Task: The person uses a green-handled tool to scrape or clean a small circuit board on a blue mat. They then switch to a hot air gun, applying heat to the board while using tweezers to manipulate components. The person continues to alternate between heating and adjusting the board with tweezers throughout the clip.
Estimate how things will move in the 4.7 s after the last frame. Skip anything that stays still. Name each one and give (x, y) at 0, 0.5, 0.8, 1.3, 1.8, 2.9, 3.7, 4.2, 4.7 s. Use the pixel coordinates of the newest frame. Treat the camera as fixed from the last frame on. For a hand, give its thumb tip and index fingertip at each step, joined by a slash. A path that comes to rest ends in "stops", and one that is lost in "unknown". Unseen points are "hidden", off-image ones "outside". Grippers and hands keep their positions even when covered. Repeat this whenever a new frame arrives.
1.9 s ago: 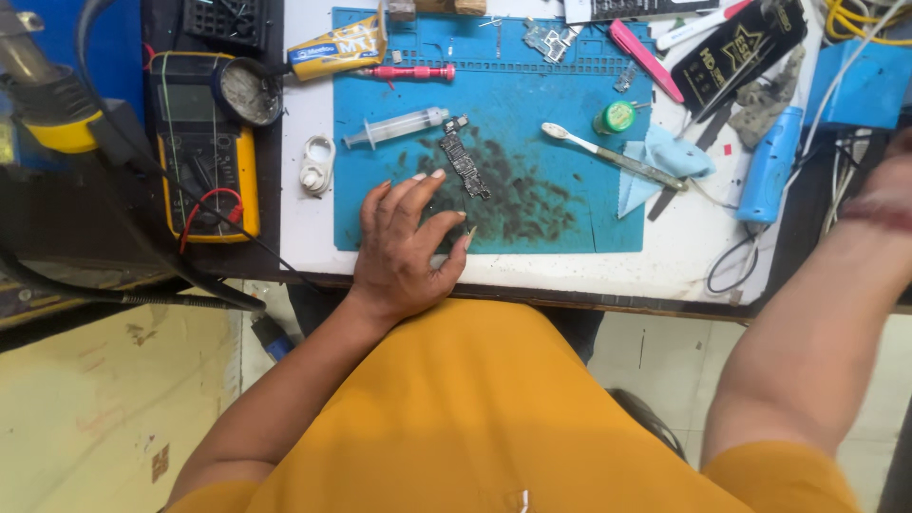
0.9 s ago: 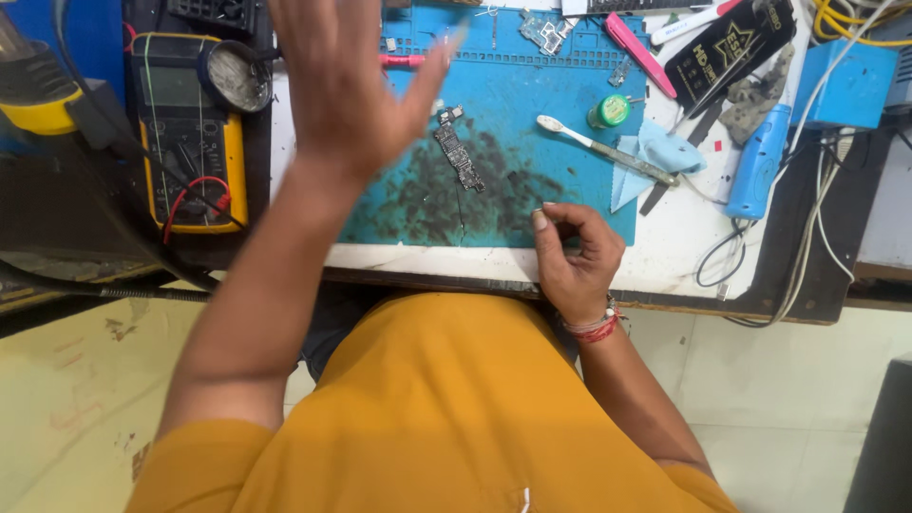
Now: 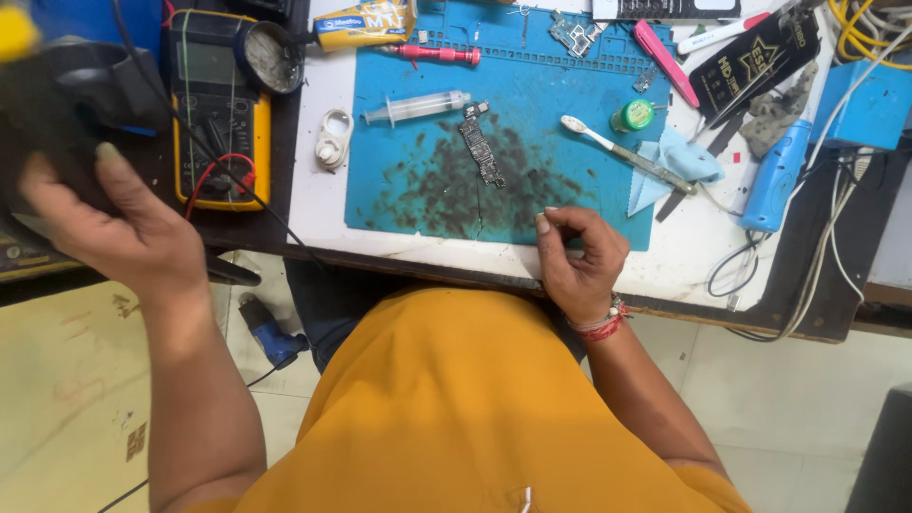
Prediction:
black hot air gun with yellow collar: (40, 107) (458, 183) (484, 159) (297, 251) (357, 255) (310, 241) (332, 218) (319, 219) (327, 224)
metal tweezers: hidden hidden hidden hidden hidden (738, 93) (738, 93) (740, 88) (704, 204)
left hand: (117, 170)/(79, 146) (416, 281)/(391, 243) (455, 302)/(429, 234) (305, 268)/(292, 241) (418, 230)/(396, 242) (324, 228)/(314, 239) (328, 192)/(324, 208) (324, 195)/(324, 218) (330, 196)/(330, 218)
right hand: (542, 219)/(550, 215) (430, 226)/(408, 192) (447, 195)/(442, 143) (498, 53)/(529, 11) (557, 57)/(599, 8) (512, 38)/(521, 16) (707, 130)/(718, 144) (727, 128)/(736, 124) (678, 189)/(675, 196)

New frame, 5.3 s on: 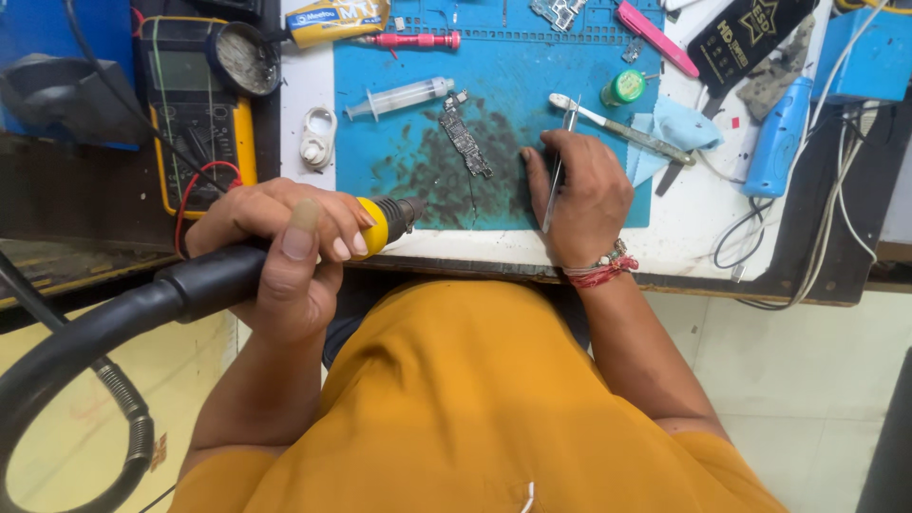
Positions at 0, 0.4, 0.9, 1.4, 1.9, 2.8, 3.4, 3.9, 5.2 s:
black hot air gun with yellow collar: (296, 254) (294, 252) (297, 254) (299, 253) (315, 233) (329, 230) (340, 212) (364, 186) (388, 181)
metal tweezers: (557, 171) (540, 164) (544, 171) (550, 172) (564, 204) (560, 200) (554, 212) (534, 222) (530, 219)
left hand: (300, 228)/(305, 249) (297, 227)/(302, 248) (304, 231)/(308, 251) (304, 231)/(309, 247) (319, 207)/(323, 233) (335, 205)/(336, 227) (345, 182)/(345, 203) (382, 145)/(382, 169) (407, 140)/(405, 169)
right hand: (531, 154)/(546, 141) (536, 153)/(527, 135) (526, 156)/(530, 139) (536, 153)/(537, 140) (544, 191)/(555, 167) (539, 186)/(548, 172) (529, 197)/(536, 183) (512, 208)/(519, 196) (507, 208)/(516, 194)

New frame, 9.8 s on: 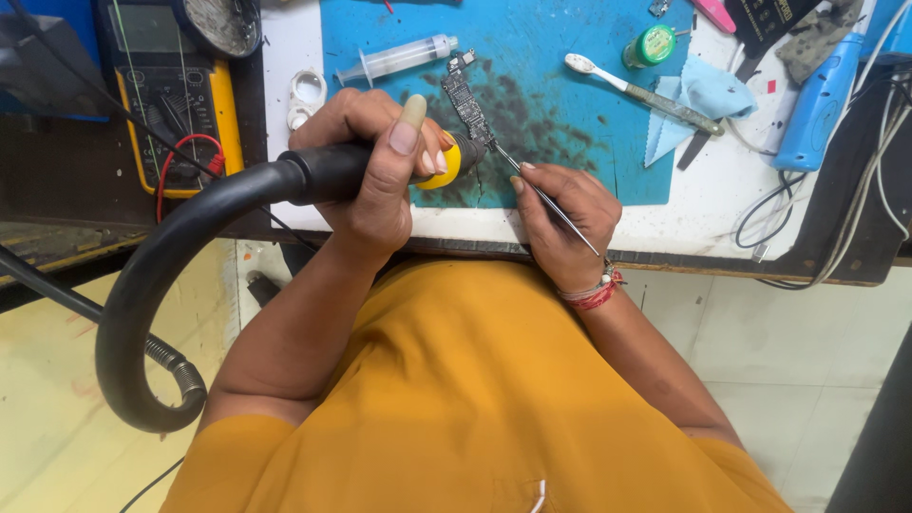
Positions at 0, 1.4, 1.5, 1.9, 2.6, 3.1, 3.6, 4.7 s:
left hand: (402, 123)/(402, 150) (399, 125)/(399, 152) (399, 125)/(399, 152) (398, 124)/(400, 149) (398, 125)/(399, 152) (403, 133)/(402, 158) (408, 140)/(406, 166) outside

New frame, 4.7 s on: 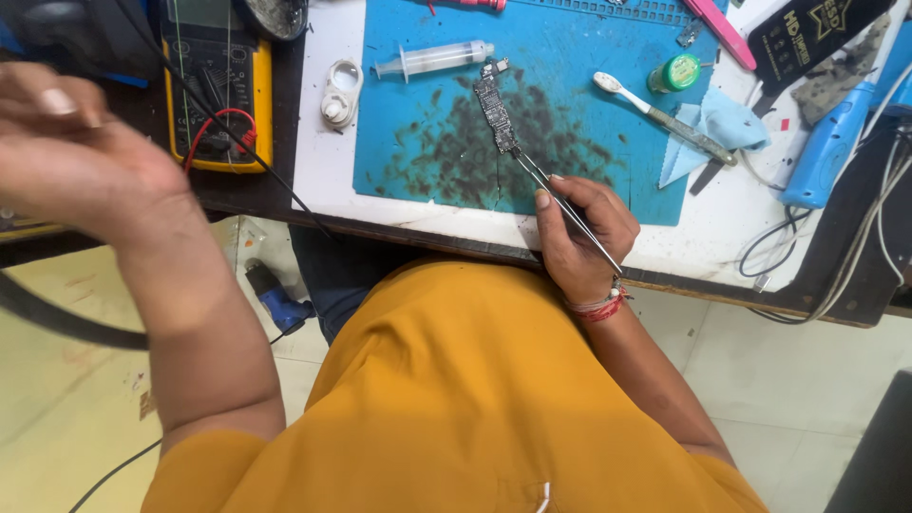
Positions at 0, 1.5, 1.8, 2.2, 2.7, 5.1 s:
small narrow circuit board: (496, 110) (497, 109) (497, 109) (497, 109) (496, 107) (500, 140)
left hand: outside/(24, 114) (497, 178)/(493, 154) (495, 176)/(494, 154) (496, 175)/(492, 155) (496, 174)/(492, 154) (490, 173)/(508, 124)

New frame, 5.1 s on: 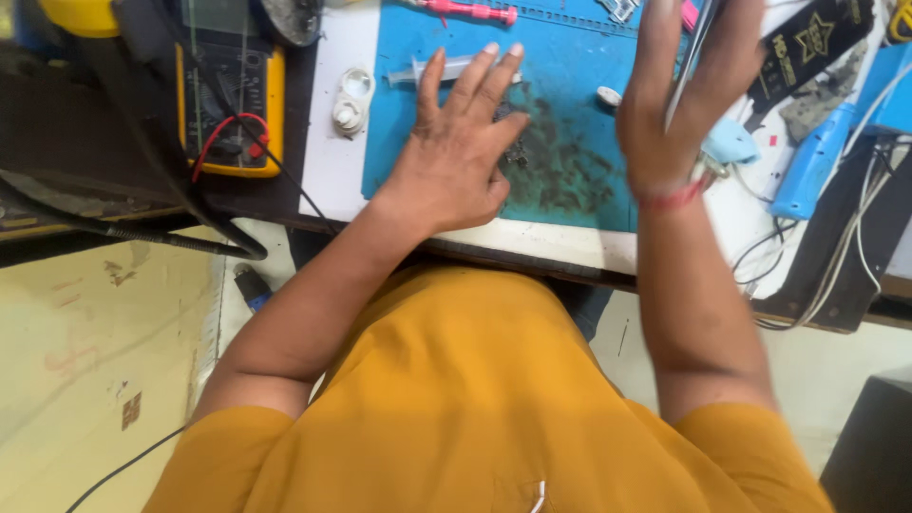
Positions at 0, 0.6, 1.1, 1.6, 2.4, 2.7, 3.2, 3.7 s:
metal tweezers: hidden (625, 184) hidden hidden (614, 171) (600, 171) (590, 172) (586, 163)
small narrow circuit board: (510, 140) (520, 147) (520, 164) (527, 136) stops
left hand: (498, 172)/(517, 125) (520, 167)/(505, 134) (521, 184)/(508, 152) (524, 161)/(518, 119) (516, 161)/(516, 134) stops

